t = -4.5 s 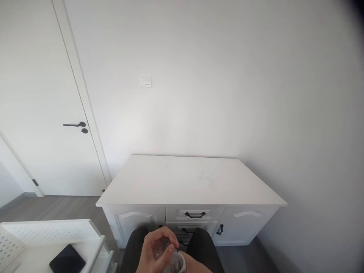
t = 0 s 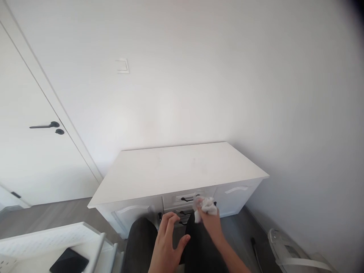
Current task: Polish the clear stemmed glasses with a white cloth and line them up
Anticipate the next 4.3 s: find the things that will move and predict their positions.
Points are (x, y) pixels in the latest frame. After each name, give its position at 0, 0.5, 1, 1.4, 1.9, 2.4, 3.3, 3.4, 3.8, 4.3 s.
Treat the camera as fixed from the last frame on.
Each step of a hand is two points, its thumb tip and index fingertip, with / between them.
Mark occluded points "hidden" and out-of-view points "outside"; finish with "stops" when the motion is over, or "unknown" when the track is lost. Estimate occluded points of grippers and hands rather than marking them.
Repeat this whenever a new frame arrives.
white cloth: (207, 208) (199, 170) (200, 171) (186, 174) (186, 175) (189, 173) (159, 233) (161, 230) (167, 239) (183, 216)
clear stemmed glass: (198, 203) (196, 165) stops
clear stemmed glass: (159, 155) (159, 155) (159, 155) (159, 155) (162, 155) (169, 186) (141, 223) (142, 223) (152, 225) (160, 224)
left hand: (184, 233)/(181, 220) (170, 240)/(169, 244) (168, 240)/(167, 244) (158, 172)/(156, 171) (163, 156)/(162, 156) (173, 192)/(174, 193) (149, 231)/(152, 238) (148, 233)/(151, 242) (160, 231)/(156, 234) (161, 234)/(158, 234)
right hand: (196, 202)/(198, 201) (194, 167)/(196, 167) (194, 171)/(197, 169) (185, 177)/(187, 174) (185, 177)/(187, 175) (186, 173)/(188, 172) (163, 237)/(165, 226) (165, 239)/(165, 225) (175, 246)/(162, 229) (191, 202)/(185, 205)

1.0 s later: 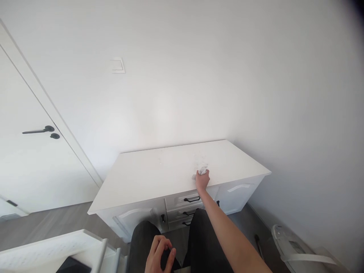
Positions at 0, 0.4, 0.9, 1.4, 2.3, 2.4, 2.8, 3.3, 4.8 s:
white cloth: (202, 171) (188, 175) (188, 176) (191, 174) (164, 241) (166, 237) (172, 247) (187, 220) (170, 251)
clear stemmed glass: (159, 156) (159, 156) (162, 157) (172, 190) (144, 232) (145, 232) (156, 234) (164, 230) (156, 256)
left hand: (174, 247)/(172, 251) (159, 174)/(157, 173) (164, 158)/(163, 157) (176, 196)/(177, 196) (153, 238)/(156, 245) (151, 242)/(156, 249) (165, 239)/(160, 241) (165, 240)/(162, 240) (147, 221)/(142, 235)
right hand: (195, 171)/(199, 169) (186, 178)/(189, 175) (187, 178)/(189, 176) (188, 174)/(189, 173) (168, 245)/(170, 233) (170, 247)/(169, 232) (182, 255)/(166, 236) (195, 204)/(188, 208) outside/(155, 240)

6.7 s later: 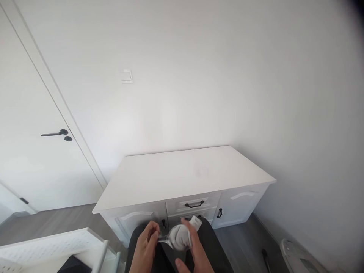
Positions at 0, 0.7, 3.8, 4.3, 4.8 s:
white cloth: (184, 234) (176, 236) (164, 229) (170, 225) (176, 223)
clear stemmed glass: (175, 238) (164, 243) (160, 244) (167, 239) (176, 237)
left hand: (159, 227)/(157, 236) (151, 234)/(151, 239) (159, 252)/(163, 262) unknown
right hand: (177, 258)/(177, 221) outside/(159, 245) (155, 237)/(157, 231) (160, 230)/(161, 224) (163, 238)/(171, 231)

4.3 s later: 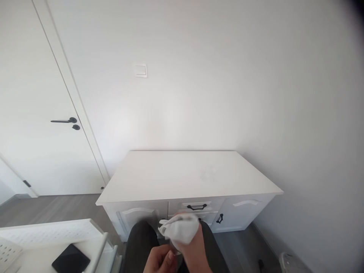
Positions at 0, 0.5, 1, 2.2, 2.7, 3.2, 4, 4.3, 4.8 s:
white cloth: (180, 227) (185, 226) (177, 256) (172, 252) (171, 254) (171, 256) (188, 257) (187, 235) (210, 232)
clear stemmed glass: (177, 242) (184, 240) (171, 249) (164, 251) (175, 251) (165, 252) (172, 252) (183, 254) (190, 235)
right hand: (170, 232)/(171, 225) (171, 240)/(179, 233) (173, 239)/(177, 245) (168, 257)/(168, 255) unknown

